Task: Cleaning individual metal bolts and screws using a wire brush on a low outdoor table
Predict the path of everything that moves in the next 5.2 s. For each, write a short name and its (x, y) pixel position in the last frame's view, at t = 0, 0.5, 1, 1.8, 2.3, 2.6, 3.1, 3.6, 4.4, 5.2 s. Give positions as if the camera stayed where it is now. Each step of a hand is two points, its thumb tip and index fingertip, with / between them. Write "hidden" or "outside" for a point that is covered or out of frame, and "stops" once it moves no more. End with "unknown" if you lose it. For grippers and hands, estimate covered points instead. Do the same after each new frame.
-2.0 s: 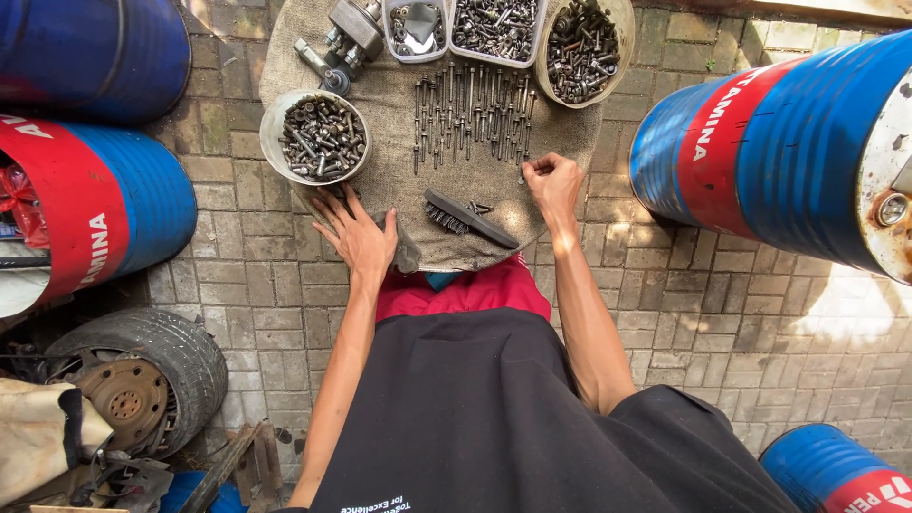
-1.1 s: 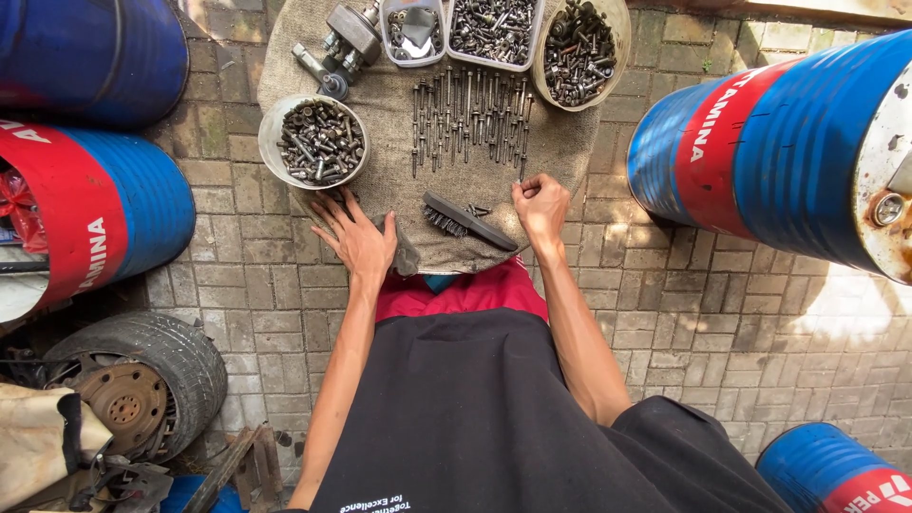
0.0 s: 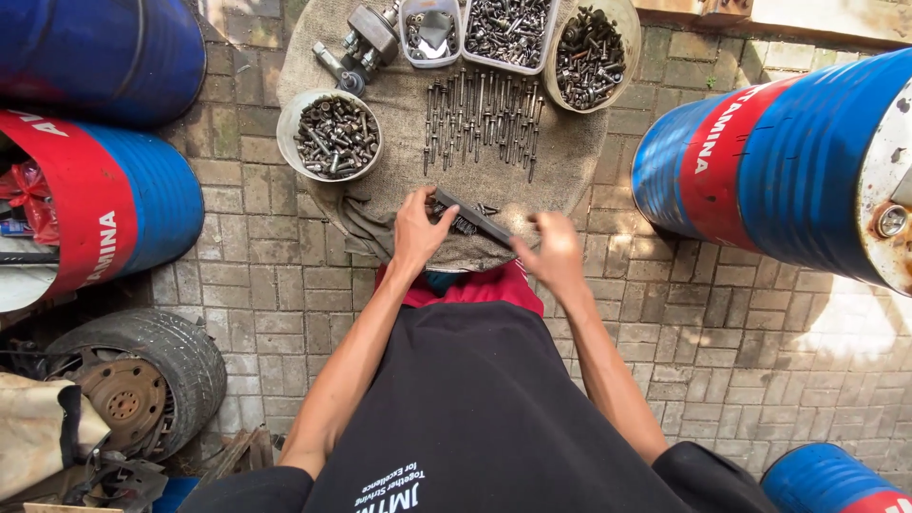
dark wire brush: (472, 219) (587, 202) (596, 238) (591, 232) (581, 228) (574, 226) (561, 224) (560, 218) (520, 303) (540, 286)
slim metal bolt: hidden hidden hidden hidden hidden (463, 220) (467, 229) (473, 241) (479, 280) (481, 303)
left hand: (456, 211)/(435, 190) (464, 216)/(460, 206) (482, 237)/(473, 210) (480, 229)/(475, 213) (464, 232)/(456, 208) (474, 226)/(460, 225) (464, 227)/(458, 229) (473, 249)/(473, 228) (478, 278)/(473, 268) (475, 308)/(472, 297)
right hand: (512, 238)/(526, 218) (585, 235)/(598, 219) (584, 268)/(594, 255) (583, 262)/(590, 248) (580, 260)/(584, 242) (576, 257)/(579, 236) (573, 248)/(572, 230) (575, 196)/(556, 221) (504, 304)/(537, 268) (528, 282)/(577, 251)

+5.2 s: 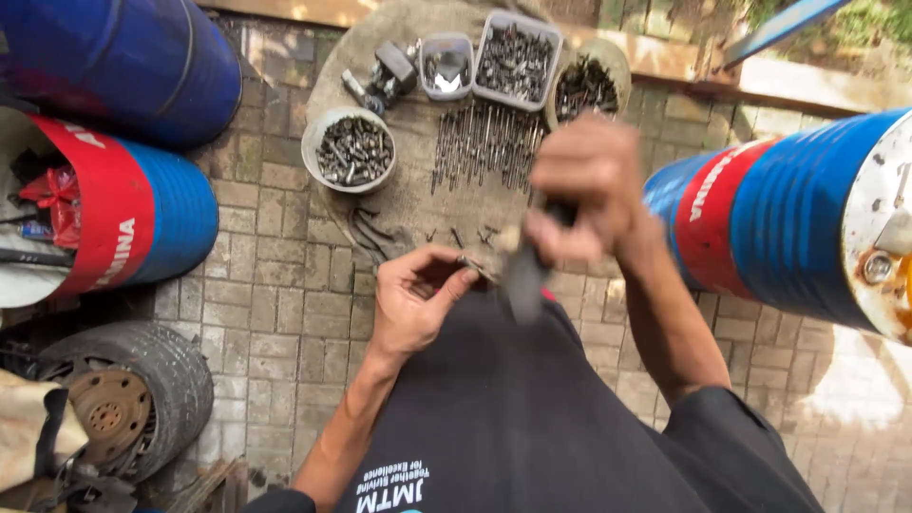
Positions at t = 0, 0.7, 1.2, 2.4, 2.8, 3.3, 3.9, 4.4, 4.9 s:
dark wire brush: (534, 256) (542, 248) (518, 304) (479, 304) (493, 309) (513, 323) (498, 277) (560, 237) (518, 197)
slim metal bolt: (479, 268) (467, 261) (470, 275) (434, 244) (463, 250) (466, 261) (465, 268) (432, 242) (461, 259)
left hand: (473, 271)/(471, 262) (461, 256)/(455, 246) (463, 264)/(455, 260) (429, 240)/(424, 230) (467, 250)/(458, 242) (456, 248)/(454, 243) (461, 266)/(459, 261) (436, 235)/(436, 233) (463, 248)/(465, 259)
right hand: (521, 226)/(567, 207) (520, 218)/(513, 239) (501, 251)/(529, 255) (445, 247)/(449, 260) (464, 265)/(492, 269) (484, 261)/(519, 274) (481, 209)/(509, 222) (535, 171)/(569, 198) (513, 134)/(549, 156)

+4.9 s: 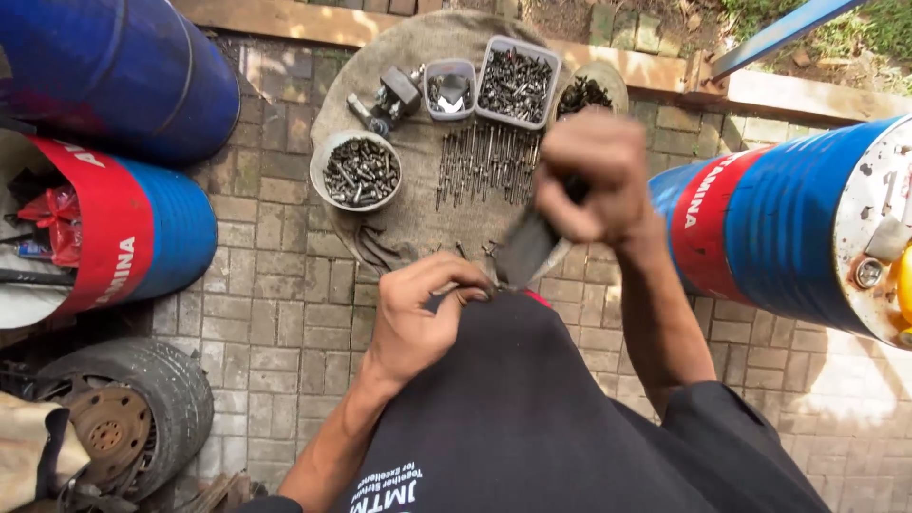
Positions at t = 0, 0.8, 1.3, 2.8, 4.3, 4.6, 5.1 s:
dark wire brush: (539, 231) (512, 207) (442, 246) (471, 238) stops
dirty olive-gray rag: (379, 249) (379, 249) (379, 249) (367, 257) (454, 221) (440, 214) (431, 265)
slim metal bolt: (484, 289) (465, 278) (353, 241) (327, 267) (451, 225) (398, 212) (410, 260)
left hand: (486, 279)/(489, 289) (463, 263)/(471, 274) (351, 235)/(351, 231) (341, 273)/(328, 230) (458, 230)/(451, 220) (401, 211)/(392, 208) (420, 266)/(406, 259)
right hand: (536, 174)/(569, 193) (509, 160)/(532, 180) (444, 255)/(460, 252) (369, 237)/(359, 252) (471, 225)/(473, 223) (488, 201)/(484, 205) (414, 244)/(418, 242)

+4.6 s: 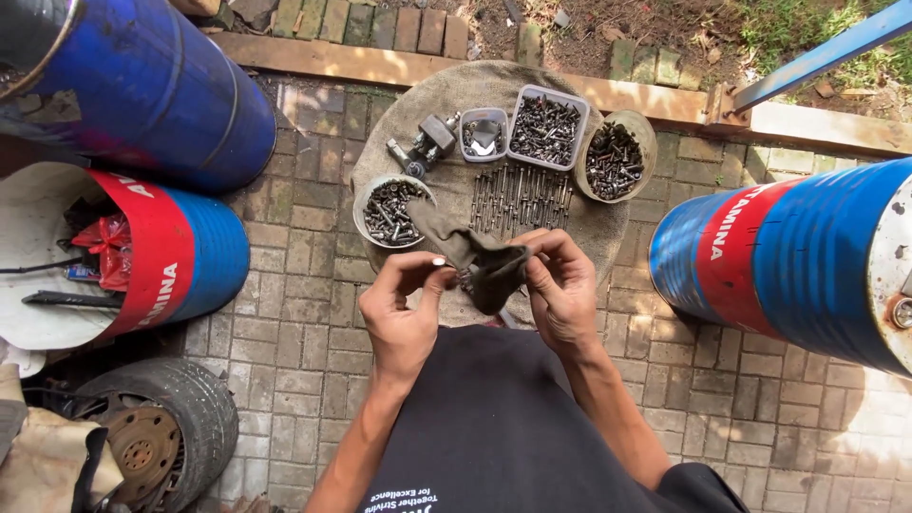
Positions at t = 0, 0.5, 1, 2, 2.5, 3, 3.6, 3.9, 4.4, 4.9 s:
dirty olive-gray rag: (482, 264) (469, 309) (437, 305) (442, 283) stops
slim metal bolt: (446, 265) (450, 303) (407, 322) (500, 300) (564, 276) (539, 251) (533, 241) stops
left hand: (448, 264)/(440, 261) (459, 309)/(446, 302) (400, 317)/(408, 319) (500, 296)/(494, 289) (420, 265)/(416, 278) stops
right hand: (527, 255)/(523, 257) (454, 288)/(457, 287) (426, 280)/(424, 277) (499, 306)/(501, 303) (555, 272)/(556, 276) (532, 252)/(531, 255) (528, 245)/(530, 249) (528, 244)/(530, 249) (527, 243)/(531, 249) (530, 277)/(534, 275)

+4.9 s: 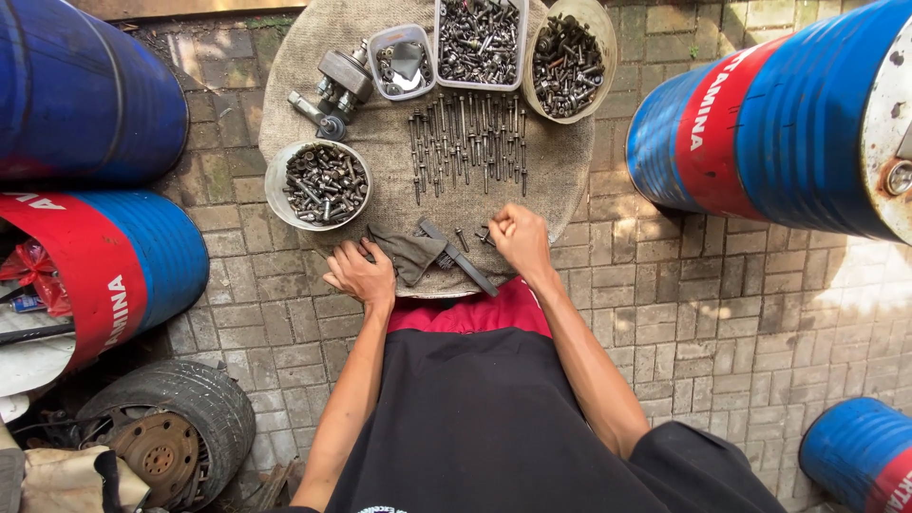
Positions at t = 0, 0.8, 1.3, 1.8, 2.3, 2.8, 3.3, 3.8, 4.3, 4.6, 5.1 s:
dark wire brush: (456, 256) (456, 256) (449, 259) (491, 324) (518, 481) (532, 468) (500, 477) (481, 482) (524, 498) (544, 488) (570, 481)
slim metal bolt: (487, 228) (429, 275) (430, 290) (432, 311) (464, 362) (475, 382) (459, 361) (446, 341) (489, 366) (490, 359) (483, 330)
left hand: (362, 242)/(362, 255) (427, 272)/(426, 267) (416, 283)/(413, 284) (434, 310)/(440, 305) (457, 346)/(469, 359) (461, 363)/(479, 378) (456, 358)/(459, 357) (458, 343)/(454, 332) (485, 365)/(486, 356) (483, 356)/(491, 352) (464, 325)/(469, 330)
right hand: (492, 227)/(496, 224) (432, 280)/(433, 277) (476, 264)/(474, 242) (524, 253)/(506, 294) (490, 375)/(519, 350) (516, 323)/(531, 335) (470, 359)/(465, 347) (465, 353)/(469, 350) (482, 346)/(492, 349) (495, 359)/(512, 361) (518, 351)/(560, 349)

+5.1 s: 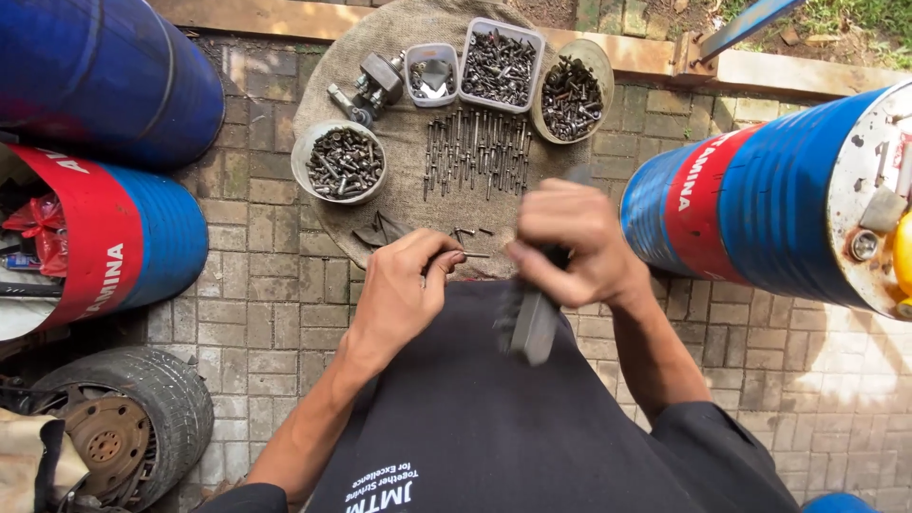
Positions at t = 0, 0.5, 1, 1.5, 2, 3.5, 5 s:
dark wire brush: (536, 296) (545, 210) (549, 206) (548, 220) (553, 219) (511, 174) (489, 218)
slim metal bolt: (475, 255) (488, 268) (491, 244) (495, 244) (493, 244) (448, 261) (417, 262)
left hand: (458, 248)/(462, 255) (463, 253)/(479, 265) (479, 230)/(502, 247) (497, 234)/(509, 242) (466, 233)/(504, 242) (392, 259)/(436, 249) (408, 261)/(409, 260)
right hand: (504, 249)/(539, 262) (521, 174)/(528, 169) (533, 160)/(538, 168) (526, 173)/(535, 181) (530, 162)/(535, 176) (496, 128)/(517, 142) (428, 260)/(429, 251)

